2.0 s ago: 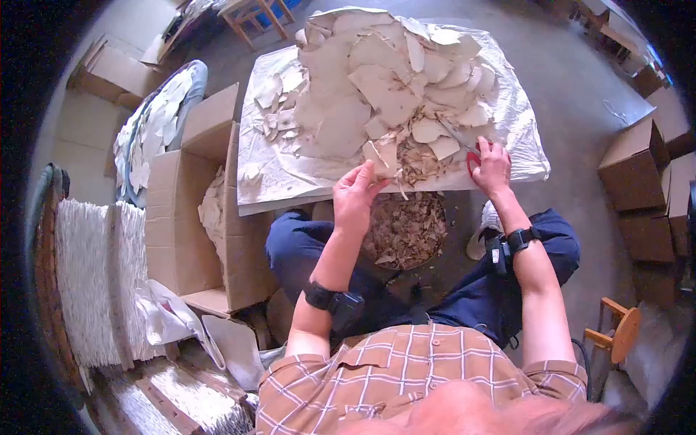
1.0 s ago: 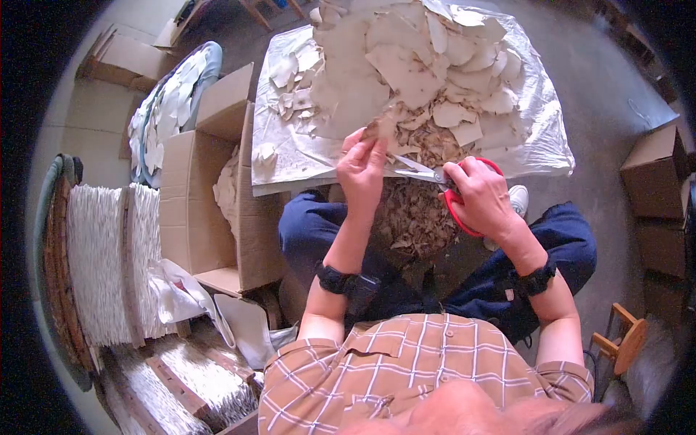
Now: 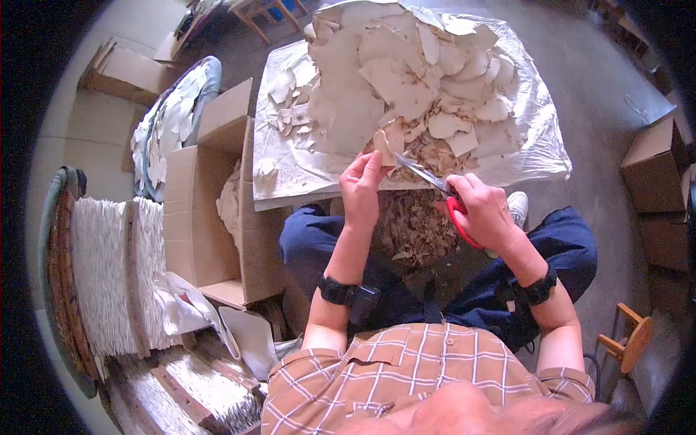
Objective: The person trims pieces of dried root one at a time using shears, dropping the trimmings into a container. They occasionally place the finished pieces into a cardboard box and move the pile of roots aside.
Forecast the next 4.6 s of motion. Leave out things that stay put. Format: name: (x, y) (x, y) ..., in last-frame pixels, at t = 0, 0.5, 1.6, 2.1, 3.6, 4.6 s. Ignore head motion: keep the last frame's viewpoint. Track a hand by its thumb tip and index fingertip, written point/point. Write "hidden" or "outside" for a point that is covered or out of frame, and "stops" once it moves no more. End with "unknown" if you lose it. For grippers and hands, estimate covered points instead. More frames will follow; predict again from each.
red-handled shears: (449, 194) (452, 196) (446, 205) (445, 200) (484, 122) (506, 133)
dried root slice with brown bark edge: (388, 145) (391, 146) (393, 149) (377, 144) (323, 117) (408, 107)
left hand: (374, 154)/(382, 154) (376, 158)/(384, 157) (380, 158)/(385, 165) (357, 150)/(368, 150) (315, 127)/(313, 114) (407, 113)/(408, 103)
right hand: (452, 201)/(454, 185) (449, 202)/(455, 192) (441, 212)/(450, 202) (444, 204)/(450, 192) (474, 137)/(483, 117) (435, 128)/(430, 121)

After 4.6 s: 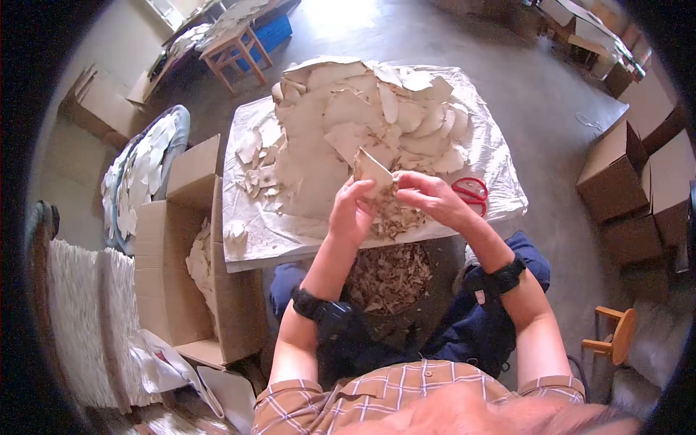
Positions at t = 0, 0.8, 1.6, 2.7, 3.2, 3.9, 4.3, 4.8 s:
dried root slice with brown bark edge: (373, 174) (380, 181) (379, 198) (389, 229) (397, 204) (386, 228) (398, 217) (383, 210)
left hand: (372, 181)/(372, 170) (385, 175)/(384, 168) (376, 193)/(375, 186) (390, 224)/(393, 228) (397, 198)/(402, 200) (395, 217)/(396, 215) (403, 197)/(407, 196) (388, 196)/(388, 195)
right hand: (398, 192)/(393, 186) (407, 171)/(406, 173) (398, 198)/(400, 194) (392, 225)/(399, 221) (425, 164)/(424, 171) (399, 207)/(407, 211) (408, 179)/(417, 186) (399, 181)/(399, 197)

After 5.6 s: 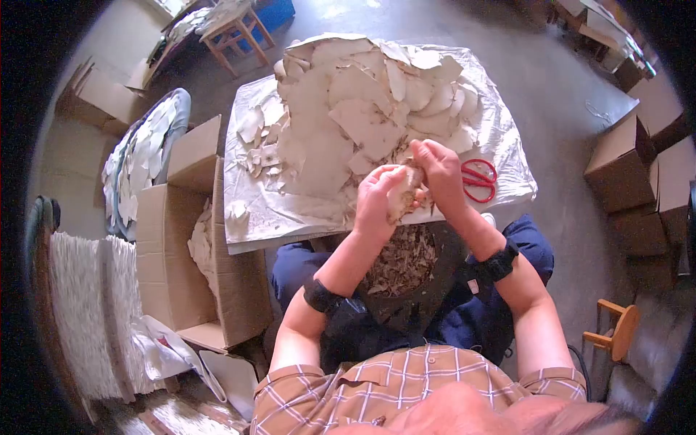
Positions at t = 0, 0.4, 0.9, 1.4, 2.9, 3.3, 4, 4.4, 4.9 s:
red-handled shears: (472, 177) (472, 177) (463, 187) (466, 207) (444, 208) (447, 204) (469, 195) (463, 197) (466, 213)
dried root slice with brown bark edge: (403, 189) (363, 182) (363, 185) (384, 183) (358, 158) (364, 158) (387, 171) (384, 171) (378, 168)
left hand: (398, 169)/(403, 167) (354, 163)/(357, 162) (359, 165)/(362, 161) (385, 173)/(384, 169) (343, 153)/(341, 151) (353, 157)/(350, 153) (393, 176)/(397, 168) (392, 175)/(390, 164) (374, 173)/(375, 165)
right hand: (415, 145)/(417, 161) (415, 204)/(417, 199) (486, 194)/(485, 173) (431, 214)/(439, 181) (410, 206)/(422, 180) (407, 204)/(421, 179) (410, 197)/(425, 171) (412, 200)/(427, 176) (417, 215)/(429, 186)

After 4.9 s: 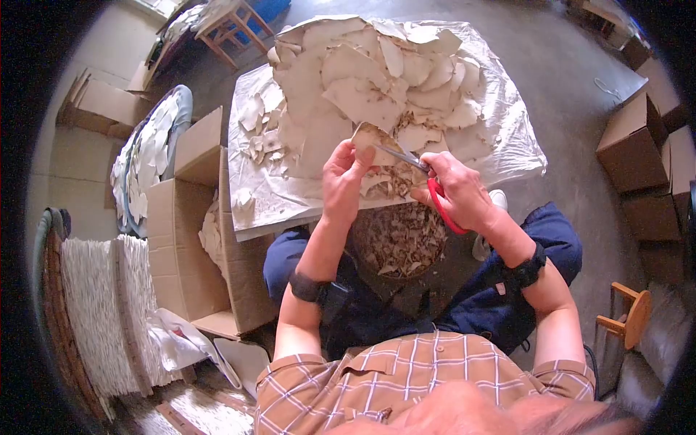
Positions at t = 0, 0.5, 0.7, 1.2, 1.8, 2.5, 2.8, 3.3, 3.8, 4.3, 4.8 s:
red-handled shears: (430, 177) (427, 184) (427, 184) (422, 189) (429, 189) (429, 194) (424, 197) (419, 194) (473, 151) (472, 123) (429, 158)
dried root slice with brown bark edge: (373, 145) (376, 150) (375, 150) (380, 157) (387, 161) (377, 181) (372, 184) (343, 164) hidden hidden hidden
left hand: (369, 149)/(369, 142) (366, 149)/(374, 145) (366, 146)/(375, 147) (366, 147)/(376, 149) (375, 150)/(384, 151) (372, 166)/(379, 169) (368, 172)/(376, 174) (336, 169)/(338, 160) (225, 175)/(227, 170) (366, 191)/(360, 172) (349, 158)/(348, 151)
right hand: (416, 191)/(428, 161) (414, 197)/(428, 169) (413, 197)/(430, 170) (409, 199)/(423, 174) (413, 195)/(427, 174) (419, 205)/(430, 186) (412, 207)/(424, 193) (407, 205)/(417, 184) (459, 152)/(470, 132) (470, 127)/(475, 113) (431, 158)/(429, 144)

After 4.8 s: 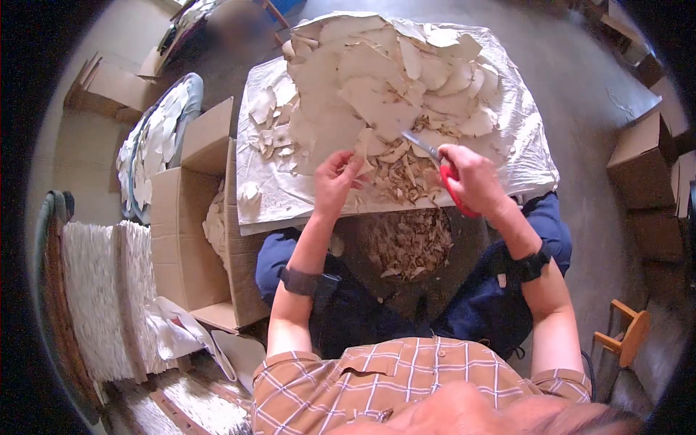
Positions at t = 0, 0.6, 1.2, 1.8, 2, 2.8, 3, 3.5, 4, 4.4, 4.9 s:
red-handled shears: (444, 166) (423, 143) (435, 137) (405, 172) (407, 174) (405, 174) (407, 176) (408, 179) (402, 181) (406, 192) (418, 188)
small narrow dried root slice: (363, 151) (384, 144) (376, 141) (323, 123) (324, 124) (325, 127) (324, 127) (329, 130) (334, 133) (334, 151) (328, 136)
left hand: (362, 160)/(361, 153) (369, 146)/(367, 137) (384, 143)/(385, 139) (329, 121)/(333, 122) (327, 123)/(332, 121) (330, 129)/(336, 124) (330, 129)/(337, 124) (336, 131)/(340, 126) (321, 123)/(331, 122) (333, 150)/(338, 148) (330, 140)/(336, 136)
right hand: (445, 167)/(445, 153) (404, 164)/(404, 144) (413, 148)/(417, 134) (393, 181)/(405, 156) (396, 181)/(408, 158) (393, 184)/(405, 161) (394, 185)/(407, 162) (397, 185)/(408, 168) (390, 192)/(400, 190) (399, 200)/(400, 202) (403, 189)/(407, 171)

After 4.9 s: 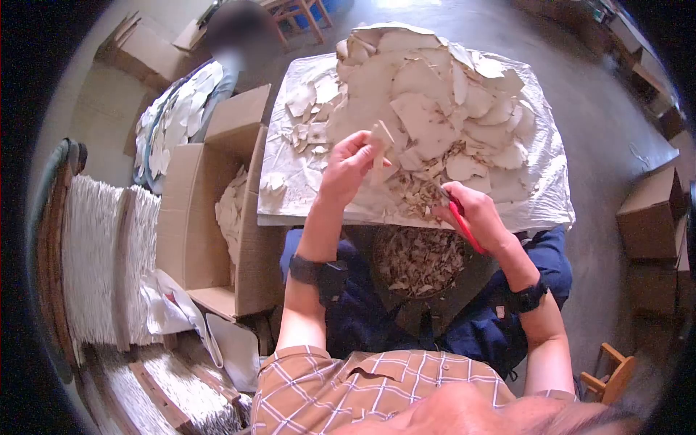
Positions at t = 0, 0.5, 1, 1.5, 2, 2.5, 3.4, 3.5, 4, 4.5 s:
red-handled shears: (455, 210) (475, 165) (480, 166) (537, 177) (536, 179) (520, 184) (496, 188) (497, 188) (494, 191) (490, 196)
small narrow dried root slice: (381, 144) (438, 163) (424, 158) hidden hidden hidden hidden hidden hidden hidden
broad flat dried root slice: (463, 166) (463, 166) (463, 166) (463, 166) (463, 166) (442, 143) (442, 148) (441, 148) (440, 151) (429, 156)
left hand: (383, 148)/(388, 145) (438, 165)/(439, 162) (419, 156)/(427, 155) (304, 139)/(305, 132) (451, 182)/(459, 169) (416, 135)/(419, 137) (427, 150)/(419, 134) (427, 153)/(422, 138) (424, 157)/(422, 142) (416, 161)/(410, 143)
right hand: (440, 208)/(447, 191) (451, 174)/(457, 156) (461, 178)/(460, 159) (526, 183)/(536, 170) (530, 184)/(540, 171) (509, 185)/(517, 175) (484, 186)/(495, 174) (485, 187)/(498, 174) (480, 192)/(496, 175) (487, 194)/(492, 183)

